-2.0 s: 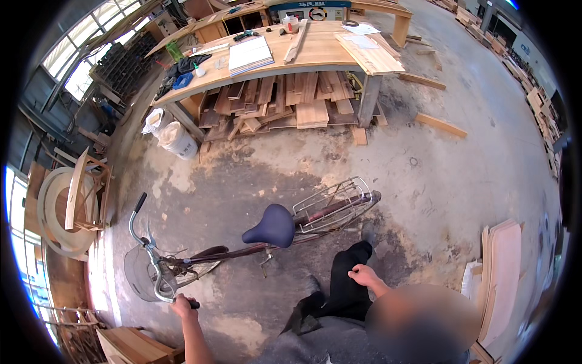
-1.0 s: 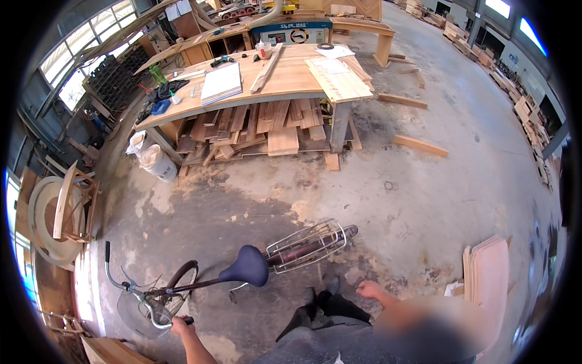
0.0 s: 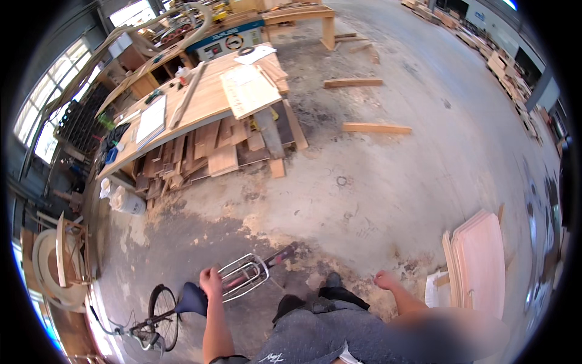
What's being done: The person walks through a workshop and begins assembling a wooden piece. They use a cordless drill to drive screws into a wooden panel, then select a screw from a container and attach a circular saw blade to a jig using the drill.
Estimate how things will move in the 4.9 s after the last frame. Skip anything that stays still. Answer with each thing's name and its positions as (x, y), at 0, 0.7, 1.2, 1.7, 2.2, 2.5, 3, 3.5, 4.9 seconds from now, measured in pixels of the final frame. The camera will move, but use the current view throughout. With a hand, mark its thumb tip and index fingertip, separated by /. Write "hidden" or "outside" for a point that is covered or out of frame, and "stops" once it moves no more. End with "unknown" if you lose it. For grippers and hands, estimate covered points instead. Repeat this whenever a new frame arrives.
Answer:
left hand: (212, 270)/(213, 269) (311, 204)/(306, 207) (316, 168)/(315, 173) (317, 153)/(316, 159) (318, 90)/(313, 95) (315, 64)/(311, 68) (299, 45)/(296, 48) (275, 36)/(273, 40) (200, 64)/(197, 68)
right hand: (374, 280)/(376, 278) (397, 230)/(397, 231) (398, 166)/(398, 168) (373, 104)/(376, 108) (366, 109)/(366, 110) (366, 91)/(367, 93) (335, 57)/(335, 59) (311, 39)/(313, 41) (212, 51)/(212, 53)

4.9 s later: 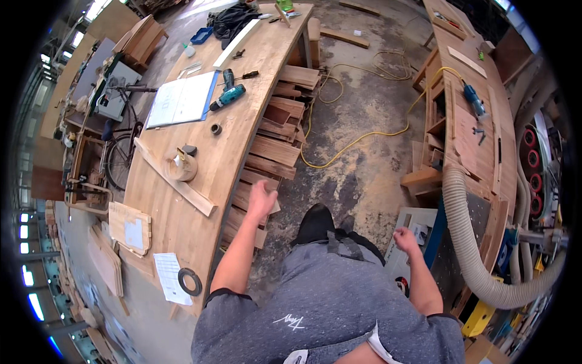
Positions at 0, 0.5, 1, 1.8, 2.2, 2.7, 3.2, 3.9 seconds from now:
teal cordless drill: (228, 94) (228, 94) (235, 86) (477, 147) (509, 178) (500, 163) (489, 156) (487, 154)
ribbed dust extraction hose: (473, 268) (473, 268) (473, 268) (473, 268) (473, 268) (454, 242) (451, 255) (490, 272)
left hand: (275, 190)/(266, 180) (219, 117)/(210, 102) (222, 106)/(222, 88) (426, 143)/(443, 145) (471, 166)/(483, 157) (459, 178)/(450, 189) (456, 190)/(438, 190) (456, 192)/(439, 189)
right hand: (396, 234)/(397, 231) (385, 218)/(387, 219) (368, 190)/(371, 191) (444, 172)/(453, 146) (475, 206)/(483, 197) (484, 189)/(487, 187) (481, 184)/(480, 180) (478, 188)/(478, 182)

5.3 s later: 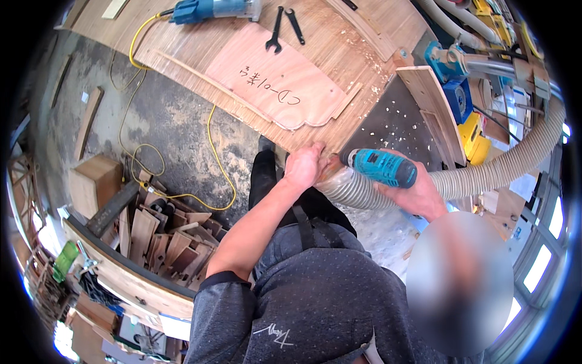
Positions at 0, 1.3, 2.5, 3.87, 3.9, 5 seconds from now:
teal cordless drill: (380, 167) (334, 85) stops
ribbed dust extraction hose: (446, 184) (443, 191) (525, 203) (480, 132) (480, 132) (491, 108)
left hand: (328, 160)/(322, 147) (328, 180)/(324, 175) (518, 203)/(512, 200) (447, 133)/(445, 143) (447, 133)/(445, 143) (351, 183)/(356, 181)
right hand: (379, 185)/(381, 155) (350, 111)/(365, 82) (514, 234)/(515, 206) (498, 130)/(492, 125) (497, 130)/(491, 125) (385, 153)/(390, 128)

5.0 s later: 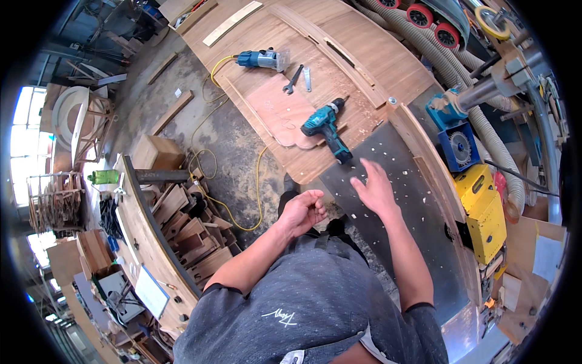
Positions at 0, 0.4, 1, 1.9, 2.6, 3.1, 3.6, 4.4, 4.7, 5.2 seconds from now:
teal cordless drill: (324, 123) (328, 123) (330, 105) (282, 98) (285, 92) (294, 102) (345, 136) (357, 157) (356, 158) (376, 117)
large black wrench: (294, 79) (294, 79) (294, 79) (294, 79) (294, 79) (294, 79) (294, 79) (304, 79) (324, 86) (319, 67)
small black wrench: (307, 79) (307, 79) (307, 79) (307, 79) (307, 79) (307, 79) (307, 79) (312, 85) (318, 96) (316, 102)
left hand: (316, 195)/(321, 194) (241, 157)/(245, 156) (245, 133)/(249, 129) (280, 120)/(281, 117) (298, 123)/(300, 121) (298, 119)/(299, 118) (288, 93)/(293, 94) (314, 92)/(301, 90) (321, 89)/(315, 88) (339, 64)/(342, 62)
right hand: (356, 180)/(364, 159) (337, 150)/(350, 123) (329, 129)/(334, 119) (292, 122)/(303, 112) (293, 118)/(302, 115) (296, 126)/(309, 119) (350, 160)/(365, 138) (361, 187)/(374, 165) (361, 183)/(369, 158) (359, 142)/(379, 132)

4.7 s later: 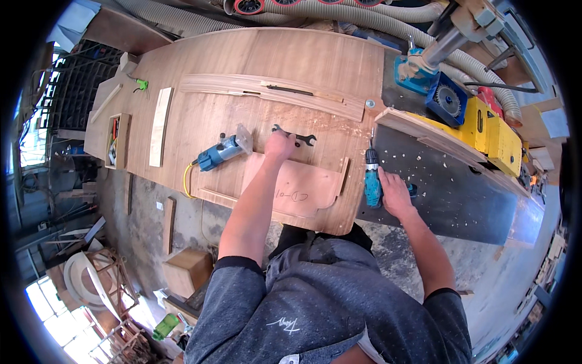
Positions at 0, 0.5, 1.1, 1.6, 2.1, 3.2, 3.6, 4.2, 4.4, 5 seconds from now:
teal cordless drill: (373, 182) (386, 160) (358, 97) (351, 85) (349, 79) (361, 95) (378, 108) (368, 100) stops
flat black bar: (290, 90) (296, 94) (295, 127) (289, 125) stops
thin wooden strip: (303, 91) (303, 91) (303, 91) (296, 115) (298, 113) (307, 114) stops
left hand: (291, 136)/(284, 138) (287, 98)/(288, 94) (321, 113)/(322, 120) (330, 112)/(335, 115) (329, 110)/(334, 115) (331, 101)/(329, 102) (322, 124)/(326, 126) (336, 119)/(338, 121) (341, 117)/(341, 114) (342, 113)/(343, 108)
right hand: (386, 194)/(380, 169) (374, 178)/(383, 154) (349, 111)/(354, 105) (347, 96)/(350, 93) (346, 93)/(352, 89) (356, 106)/(364, 97) (371, 121)/(374, 123) (365, 112)/(369, 109) stops

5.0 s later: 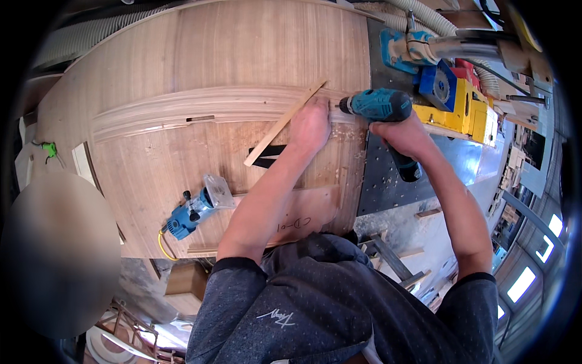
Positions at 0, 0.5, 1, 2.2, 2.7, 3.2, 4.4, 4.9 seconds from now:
teal cordless drill: (377, 105) (376, 105) (401, 110) (93, 115) (89, 109) (80, 120) (246, 144) (360, 227)
left hand: (327, 111)/(325, 102) (334, 108)/(332, 104) (342, 106)/(341, 102) (113, 127)/(108, 124) (117, 120)/(114, 118) (119, 117)/(115, 118) (109, 122)/(111, 126) (281, 157)/(287, 160)
right hand: (375, 127)/(376, 120) (377, 127)/(377, 113) (394, 129)/(397, 126) (103, 128)/(106, 122) (98, 121)/(103, 116) (87, 126)/(91, 121) (241, 179)/(246, 162) (353, 244)/(355, 229)

